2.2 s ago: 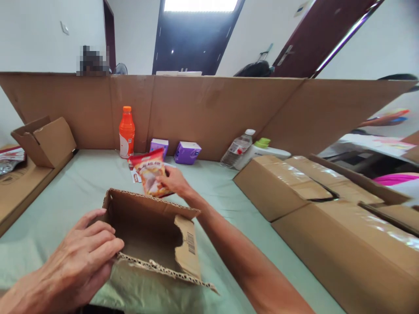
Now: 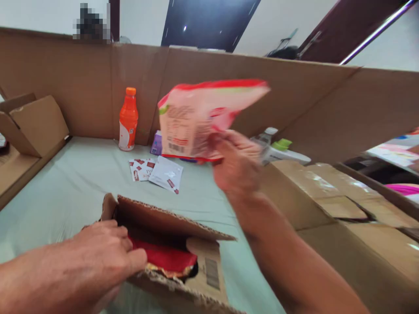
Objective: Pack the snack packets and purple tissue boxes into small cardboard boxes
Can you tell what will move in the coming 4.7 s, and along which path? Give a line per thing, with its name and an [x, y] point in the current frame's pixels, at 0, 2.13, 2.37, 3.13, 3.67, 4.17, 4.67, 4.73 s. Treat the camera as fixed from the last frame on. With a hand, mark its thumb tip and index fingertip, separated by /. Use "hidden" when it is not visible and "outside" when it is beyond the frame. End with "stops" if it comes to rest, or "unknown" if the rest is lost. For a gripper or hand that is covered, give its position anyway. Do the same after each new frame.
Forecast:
small taped cardboard box: [167, 257] [140, 236] [149, 235] [154, 242] [153, 242] [162, 252] [160, 273] [162, 274]
pink snack packet: [200, 120] [152, 231] stops
right hand: [203, 140]/[200, 144] [195, 309]/[206, 209] [192, 294]/[201, 211] [193, 284]/[192, 244] [216, 293]/[213, 224] [214, 263]/[215, 230] unknown

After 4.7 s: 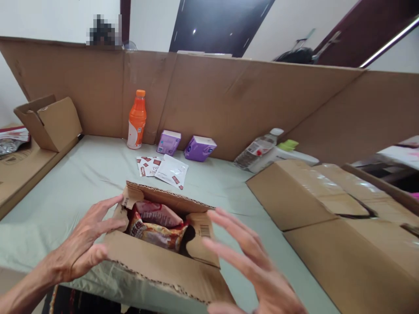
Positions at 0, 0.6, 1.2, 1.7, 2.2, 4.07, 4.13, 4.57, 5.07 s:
small taped cardboard box: [167, 240] [166, 230] [159, 220] [201, 219] [264, 181] [274, 186] stops
small plain cardboard box: [50, 123] [50, 123] [50, 123] hidden hidden hidden hidden [120, 193] [145, 217]
left hand: [104, 250]/[128, 222] [122, 233]/[134, 208] [116, 228]/[124, 202] [167, 206]/[175, 190] [215, 220]/[220, 200] unknown
right hand: [211, 299]/[199, 240] outside/[203, 232] [202, 274]/[191, 225] [236, 258]/[239, 227] [274, 196]/[290, 185] [171, 190]/[171, 179] [171, 190]/[171, 179] [169, 188]/[170, 178] [170, 189]/[166, 183]

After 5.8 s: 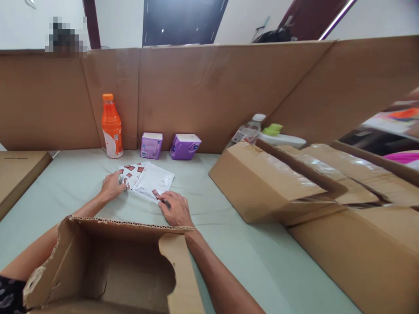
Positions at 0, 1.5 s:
bunch of white sachets: [147, 181] [132, 185]
left hand: [128, 177]/[125, 173] [112, 193]/[112, 192]

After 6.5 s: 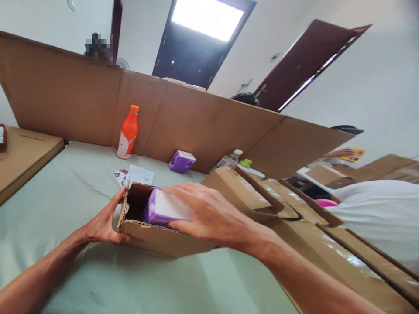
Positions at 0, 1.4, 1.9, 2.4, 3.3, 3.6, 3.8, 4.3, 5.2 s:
light purple tissue pack: [164, 208] [146, 211] stops
dark purple tissue pack: [182, 161] [182, 161] [185, 160] [205, 158] [182, 206] [185, 209] [183, 207] [175, 207] [178, 213]
right hand: [171, 217]/[160, 197] [197, 168]/[194, 157] [187, 165]/[187, 153] [205, 164]/[212, 154] [197, 213]/[198, 205] [202, 215]/[200, 206] [206, 214]/[202, 207] [185, 212]/[182, 205] [221, 212]/[214, 207]

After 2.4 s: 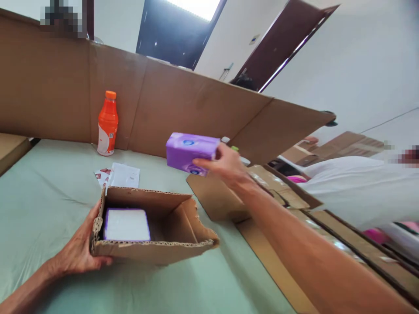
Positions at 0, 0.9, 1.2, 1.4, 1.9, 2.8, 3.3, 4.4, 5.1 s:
small plain cardboard box: [152, 227] [148, 236] [148, 237] [147, 235] [150, 237] [151, 229] [148, 232] [141, 234] [181, 242]
dark purple tissue pack: [191, 154] [167, 221] [171, 226] [169, 224] [159, 224] [163, 232] [163, 232] hidden hidden
left hand: [109, 265]/[100, 201] [110, 267]/[101, 202] [111, 267]/[102, 202] [111, 265]/[101, 202] [114, 269]/[107, 205] [113, 263]/[105, 205] [112, 272]/[104, 224] [104, 245]/[118, 227] [145, 246]/[156, 224]
right hand: [192, 160]/[198, 148] [186, 226]/[187, 215] [191, 229]/[188, 216] [195, 228]/[191, 219] [171, 227]/[168, 216] [214, 223]/[204, 215] [190, 253]/[185, 224] [175, 239]/[165, 220] [205, 275]/[203, 233]

